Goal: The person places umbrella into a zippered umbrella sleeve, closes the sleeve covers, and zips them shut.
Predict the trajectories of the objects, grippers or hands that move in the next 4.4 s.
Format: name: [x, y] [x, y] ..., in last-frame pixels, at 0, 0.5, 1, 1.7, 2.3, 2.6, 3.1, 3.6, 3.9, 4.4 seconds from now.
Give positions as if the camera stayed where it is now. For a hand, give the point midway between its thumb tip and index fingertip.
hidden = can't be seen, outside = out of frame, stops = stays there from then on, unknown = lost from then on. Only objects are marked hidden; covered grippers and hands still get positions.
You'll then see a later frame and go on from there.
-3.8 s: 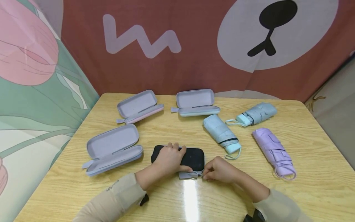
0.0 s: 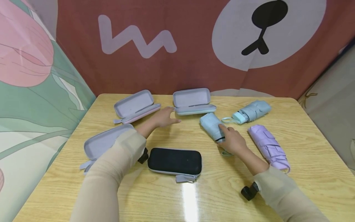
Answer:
pale mint-blue zippered case: [193, 102] [193, 102] [193, 102] [191, 102] [193, 104] [193, 104] [194, 105] [195, 106] [195, 106] [196, 110]
light blue folded umbrella: [216, 131] [218, 131] [215, 131] [213, 112] [206, 110] [203, 113] [200, 114] [198, 114] [197, 114] [195, 117]
left hand: [179, 114] [182, 110] [184, 109] [185, 108] [184, 111] [183, 112] [182, 115] [182, 114] [184, 114] [181, 119]
right hand: [221, 135] [225, 134] [225, 135] [223, 117] [215, 113] [212, 115] [209, 115] [207, 114] [206, 114] [204, 117]

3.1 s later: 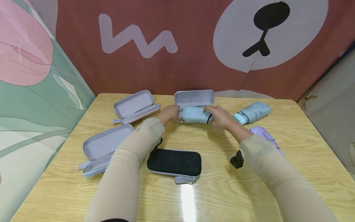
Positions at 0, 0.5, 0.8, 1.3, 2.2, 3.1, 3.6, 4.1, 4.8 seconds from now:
pale mint-blue zippered case: [195, 106] [196, 107] [195, 107] [196, 110] stops
light blue folded umbrella: [200, 115] [198, 115] [197, 115] [195, 118] [196, 121] stops
right hand: [209, 116] [207, 115] [206, 115] [204, 118] [204, 122] [215, 128] [216, 131] [214, 127] [214, 130]

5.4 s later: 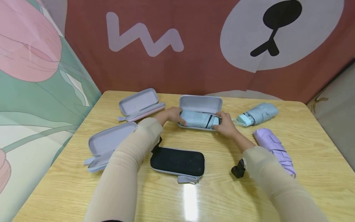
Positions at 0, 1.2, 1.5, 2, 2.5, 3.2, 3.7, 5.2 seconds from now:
pale mint-blue zippered case: [200, 113] [200, 114] [200, 115] [200, 117] [200, 119] [199, 120] [199, 124] [200, 130]
left hand: [186, 116] [186, 98] [185, 101] [185, 105] [185, 110] [186, 115] [193, 119] [194, 123]
right hand: [216, 119] [225, 103] [227, 104] [224, 107] [220, 112] [217, 117] [217, 124] [208, 122]

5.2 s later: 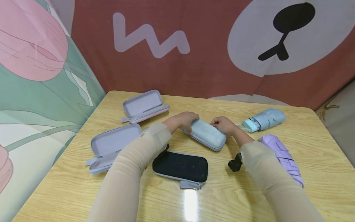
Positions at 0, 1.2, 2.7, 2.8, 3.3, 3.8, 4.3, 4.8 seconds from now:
pale mint-blue zippered case: [204, 134] [203, 133] [198, 125] [198, 125] stops
left hand: [198, 127] [196, 128] [192, 126] stops
right hand: [213, 126] [218, 128] [223, 131] [222, 131] [218, 131] [214, 130] [214, 125] [213, 126]

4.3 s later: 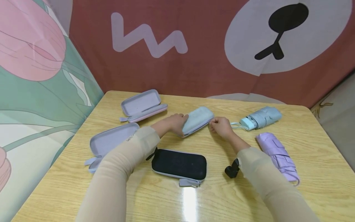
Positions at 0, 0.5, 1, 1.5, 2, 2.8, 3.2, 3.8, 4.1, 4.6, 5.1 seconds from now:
pale mint-blue zippered case: [196, 121] [196, 121] [196, 121] [196, 120] [196, 120] [194, 122] [193, 123] [196, 129] [197, 130] [201, 134] [202, 136]
left hand: [189, 125] [189, 127] [188, 127] [189, 126] [190, 126] [196, 129] [197, 130] [197, 128] [197, 128] [198, 131] [200, 133]
right hand: [212, 124] [211, 124] [202, 132] [196, 137] [194, 139] [206, 139] [211, 136] [217, 134] [218, 136] [222, 146] [217, 156]

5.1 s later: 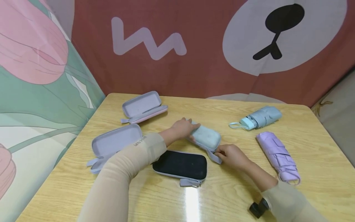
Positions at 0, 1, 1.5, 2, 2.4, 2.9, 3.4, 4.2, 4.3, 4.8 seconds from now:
pale mint-blue zippered case: [202, 136] [209, 142] [212, 146] [211, 146] [208, 145] stops
purple folded umbrella: [278, 156] [278, 156] [278, 156] [278, 156] [278, 156] [278, 156] [278, 156] [277, 155] [276, 156] [267, 153]
left hand: [200, 133] [206, 141] [209, 143] [202, 140] [194, 135] [179, 125] [164, 118] [147, 115] [145, 114] [141, 112]
right hand: [217, 155] [221, 164] [227, 166] [243, 156] [257, 150] [268, 149] [275, 149] [276, 153] [276, 153] [268, 151]

